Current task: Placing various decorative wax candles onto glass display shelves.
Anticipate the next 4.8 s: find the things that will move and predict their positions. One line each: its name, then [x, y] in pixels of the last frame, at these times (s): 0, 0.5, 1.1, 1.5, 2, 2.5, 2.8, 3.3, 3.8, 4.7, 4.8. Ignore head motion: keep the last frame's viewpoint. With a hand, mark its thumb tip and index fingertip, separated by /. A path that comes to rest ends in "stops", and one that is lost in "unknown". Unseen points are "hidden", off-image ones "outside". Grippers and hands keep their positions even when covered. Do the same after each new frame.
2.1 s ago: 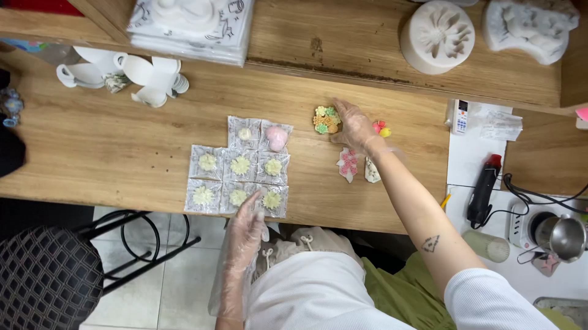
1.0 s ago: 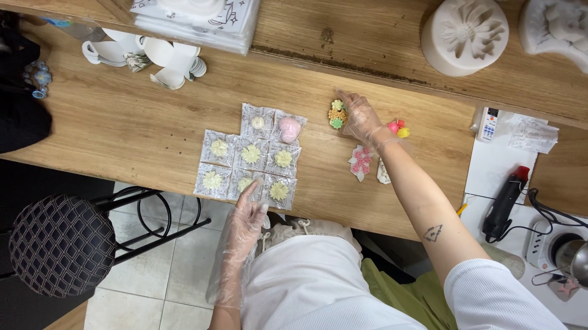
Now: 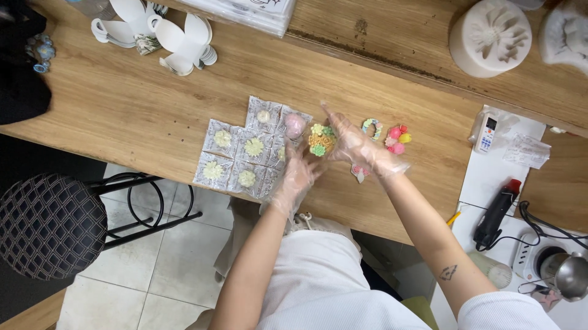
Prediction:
orange and green succulent candle: [322, 140] [264, 159] outside outside outside outside outside outside outside outside outside
left hand: [285, 138]/[306, 139] [238, 146]/[265, 132] outside outside outside outside outside outside outside outside outside
right hand: [328, 163]/[323, 104] [282, 187]/[262, 113] [210, 194]/[211, 137] [41, 271]/[15, 226] outside outside outside outside outside outside outside

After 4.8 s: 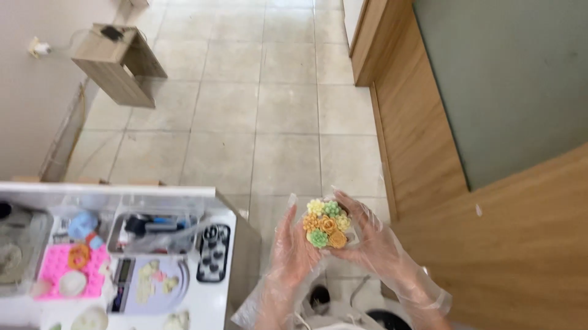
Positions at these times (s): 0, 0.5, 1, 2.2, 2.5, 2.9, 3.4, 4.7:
orange and green succulent candle: [326, 225] [313, 46] outside outside outside outside outside outside
left hand: [291, 205]/[330, 204] [284, 35]/[309, 42] outside outside outside outside outside outside
right hand: [327, 252]/[338, 190] [308, 61]/[315, 31] outside outside outside outside outside outside

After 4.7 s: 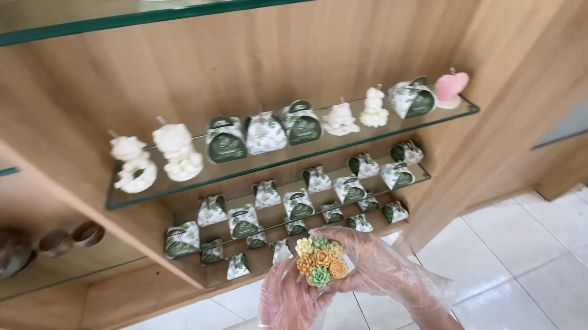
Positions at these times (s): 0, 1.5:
orange and green succulent candle: [321, 261] outside
left hand: [281, 260]/[308, 251] outside
right hand: [328, 290]/[316, 230] outside

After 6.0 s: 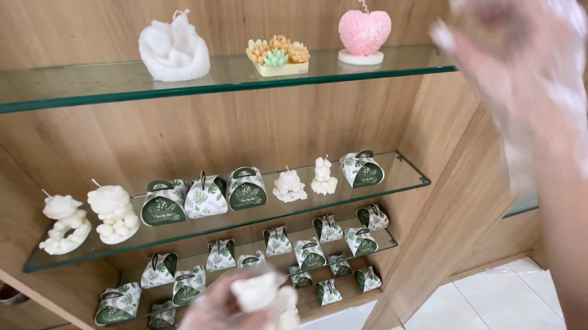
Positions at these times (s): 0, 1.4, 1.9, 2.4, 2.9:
white teddy bear candle: hidden [415, 230] [427, 162] [399, 163] [399, 164]
right hand: [441, 78]/[447, 56] [421, 233]/[393, 206] [424, 170]/[410, 150] [405, 164]/[395, 150] [403, 163]/[393, 150]

